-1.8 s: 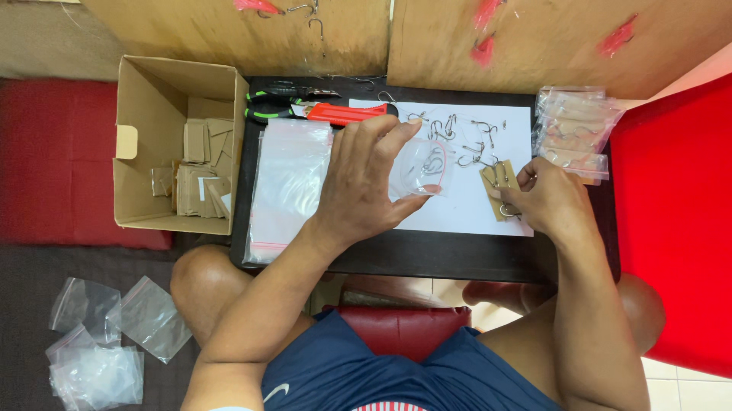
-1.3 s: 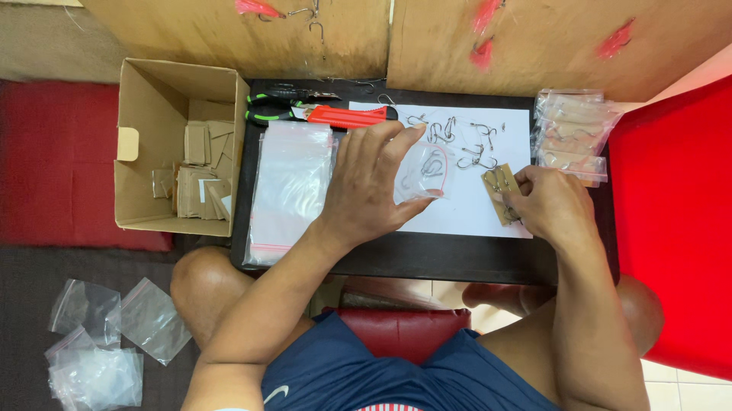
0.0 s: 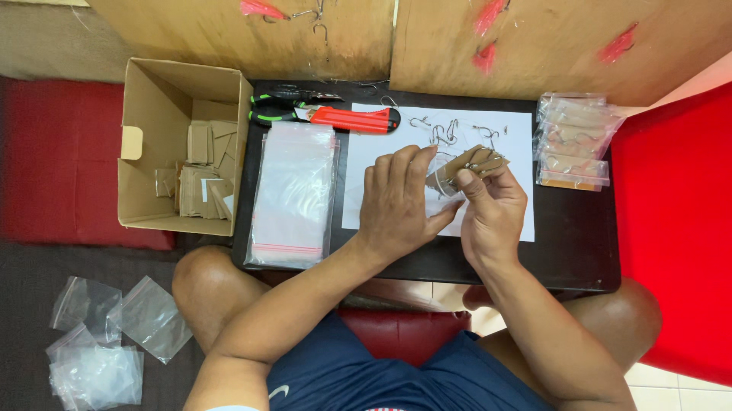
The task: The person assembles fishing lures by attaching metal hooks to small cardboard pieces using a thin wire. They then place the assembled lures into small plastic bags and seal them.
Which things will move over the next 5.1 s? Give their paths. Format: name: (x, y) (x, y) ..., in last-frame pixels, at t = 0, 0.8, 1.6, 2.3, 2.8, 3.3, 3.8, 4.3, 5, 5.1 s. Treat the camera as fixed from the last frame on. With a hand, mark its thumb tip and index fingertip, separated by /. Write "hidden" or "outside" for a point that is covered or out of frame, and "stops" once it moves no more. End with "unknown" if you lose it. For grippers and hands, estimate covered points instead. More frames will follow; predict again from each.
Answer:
cardboard piece with fishing hooks: (467, 169) (446, 181) (437, 201) (436, 208) (430, 210) (439, 202) (446, 194) (443, 203) (439, 215) (437, 214)
clear plastic zip bag: (443, 186) (436, 191) (432, 202) (428, 212) (417, 220) (434, 206) (434, 200) (428, 208) (423, 225) (421, 222)
left hand: (459, 201)/(435, 145) (451, 214)/(451, 138) (437, 183)/(440, 141) (445, 193)/(451, 153) (441, 182)/(441, 143) (433, 180)/(435, 145) (438, 188)/(441, 174) (446, 188)/(446, 193) (435, 180)/(437, 173) (435, 180)/(440, 173)
right hand: (461, 169)/(473, 164) (433, 191)/(438, 184) (441, 207)/(443, 209) (450, 211)/(443, 207) (448, 195)/(437, 194) (447, 196)/(441, 195) (450, 194)/(447, 190) (446, 201)/(448, 199) (462, 200)/(449, 203) (457, 195)/(445, 197)

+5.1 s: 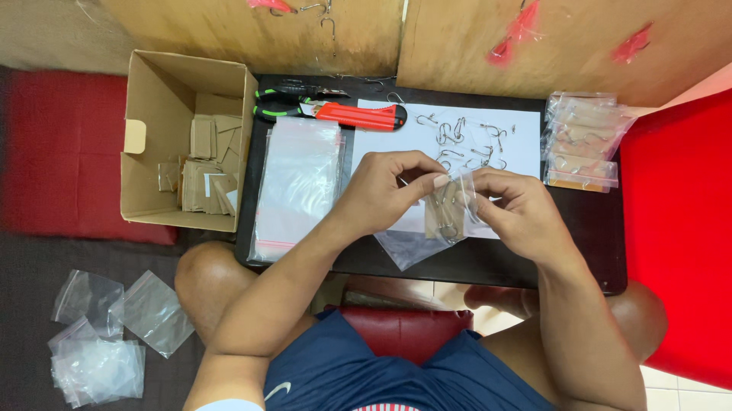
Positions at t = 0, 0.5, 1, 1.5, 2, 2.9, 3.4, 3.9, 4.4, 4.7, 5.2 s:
cardboard piece with fishing hooks: (444, 213) (436, 223) (433, 236) (439, 205) (439, 211) (425, 216) (465, 161) (449, 161) (450, 159) (446, 161) (447, 165)
clear plastic zip bag: (428, 221) (422, 231) (420, 242) (433, 220) (433, 219) (430, 213) (479, 159) (463, 155) (469, 155) (465, 156) (463, 158)
left hand: (443, 179)/(449, 173) (443, 188)/(451, 183) (445, 202)/(450, 202) (432, 170)/(434, 166) (434, 172)/(436, 169) (442, 168)/(444, 151) (449, 171)/(461, 161) (455, 167)/(460, 159) (446, 167)/(451, 154) stops
right hand: (464, 195)/(452, 197) (454, 205)/(444, 210) (450, 221)/(441, 224) (456, 220)/(456, 167) (461, 198)/(449, 184) (448, 214)/(433, 185) (492, 167)/(501, 130) (474, 175)/(477, 157) (481, 171)/(480, 161) (478, 173)/(472, 164) (476, 179)/(470, 152)

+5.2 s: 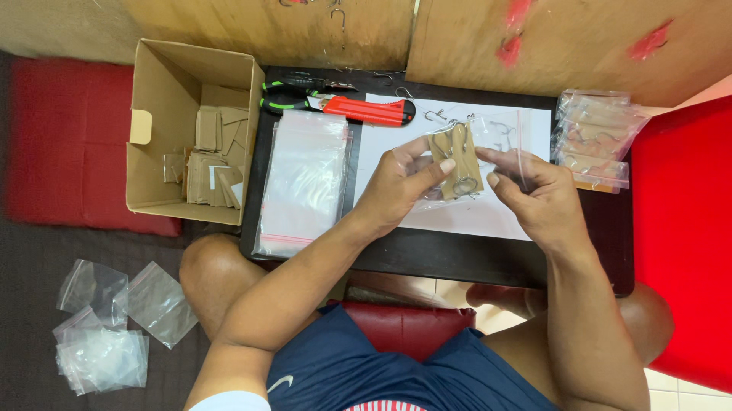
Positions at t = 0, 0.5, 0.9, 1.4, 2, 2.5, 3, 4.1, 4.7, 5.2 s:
cardboard piece with fishing hooks: (456, 161) (450, 170) (445, 165) (442, 162) (436, 168) (436, 171) (439, 179) (432, 191) (426, 195) (420, 193)
clear plastic zip bag: (474, 154) (466, 164) (468, 161) (465, 159) (461, 166) (467, 169) (468, 178) (459, 187) (455, 190) (448, 191)
left hand: (455, 161)/(463, 146) (458, 155)/(461, 153) (456, 157)/(461, 137) (455, 153)/(458, 132) (459, 162)/(464, 142) (458, 161)/(465, 146) (452, 158)/(477, 146) (454, 160)/(458, 154) (450, 165)/(456, 161) (451, 167)/(452, 158)
right hand: (486, 176)/(480, 148) (475, 180)/(469, 157) (477, 186)/(474, 173) (474, 191)/(472, 173) (480, 197)/(468, 185) (473, 197)/(470, 155) (465, 210)/(459, 156) (459, 198)/(457, 189) (454, 206)/(443, 189) (441, 209)/(433, 197)

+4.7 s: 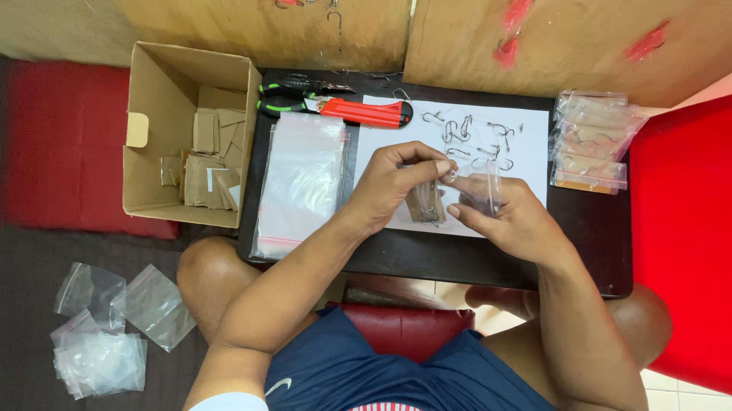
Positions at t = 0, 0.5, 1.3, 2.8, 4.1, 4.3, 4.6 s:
cardboard piece with fishing hooks: (424, 196) (418, 194) (446, 163) (429, 173) (454, 223) (459, 218) (453, 176)
clear plastic zip bag: (453, 192) (446, 192) (480, 164) (467, 174) (455, 219) (457, 213) (468, 137)
single metal fishing hook: hidden hidden hidden (489, 169) (499, 163) (510, 146) hidden
left hand: (448, 166)/(454, 163) (449, 169)/(450, 159) (463, 172)/(461, 161) (453, 168)/(452, 160) (456, 213)/(466, 197) (459, 199)/(459, 198) (447, 163)/(446, 152)
right hand: (452, 208)/(442, 191) (439, 210)/(432, 198) (481, 179)/(491, 165) (470, 188)/(461, 183) (519, 165)/(517, 174) (529, 154)/(530, 137) (493, 171)/(496, 139)

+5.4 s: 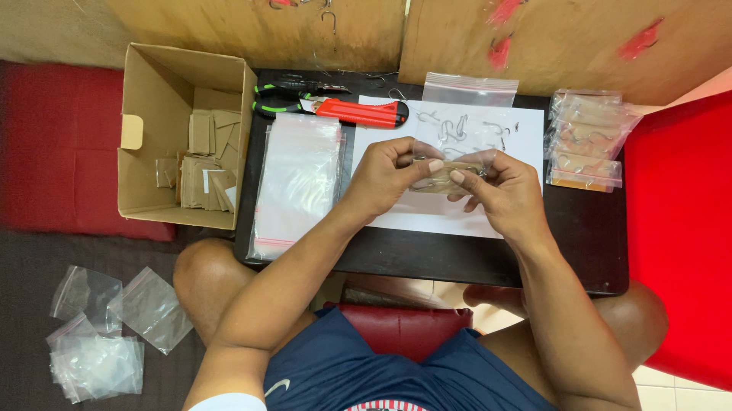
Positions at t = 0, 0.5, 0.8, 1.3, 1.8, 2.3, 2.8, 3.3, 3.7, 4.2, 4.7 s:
clear plastic zip bag: (462, 135) (460, 162) (459, 162) (462, 152) (459, 160) (452, 169) (465, 170) (458, 172) stops
right hand: (453, 174)/(457, 163) (459, 166)/(458, 164) (460, 166)/(458, 165) (450, 173)/(453, 162) (459, 166)/(453, 167) (439, 206)/(447, 151) (458, 180)/(454, 172) (453, 179)/(452, 167) stops

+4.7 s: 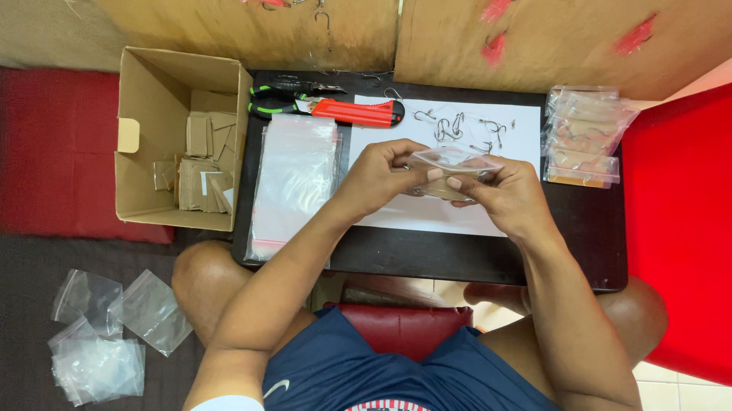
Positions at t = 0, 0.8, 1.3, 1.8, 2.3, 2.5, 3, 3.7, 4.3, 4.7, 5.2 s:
clear plastic zip bag: (451, 171) (449, 173) (447, 175) (448, 177) (446, 175) (448, 173) (452, 170) (446, 176) (442, 184) (444, 192) (442, 191)
left hand: (436, 177)/(437, 159) (430, 182)/(436, 166) (429, 170)/(437, 160) (430, 168)/(440, 152) (422, 173)/(435, 155) (428, 169)/(438, 154) (440, 176)/(445, 158) (435, 177)/(440, 167) (435, 191)/(441, 181) (434, 197)/(444, 175) (432, 196)/(445, 175)
right hand: (447, 180)/(447, 169) (443, 180)/(446, 172) (443, 183)/(442, 167) (461, 174)/(455, 154) (451, 191)/(449, 158) (446, 194)/(447, 162) (452, 187)/(453, 160) (452, 195)/(453, 172) (459, 187)/(460, 180) (464, 191)/(467, 188) (461, 190)/(461, 189)

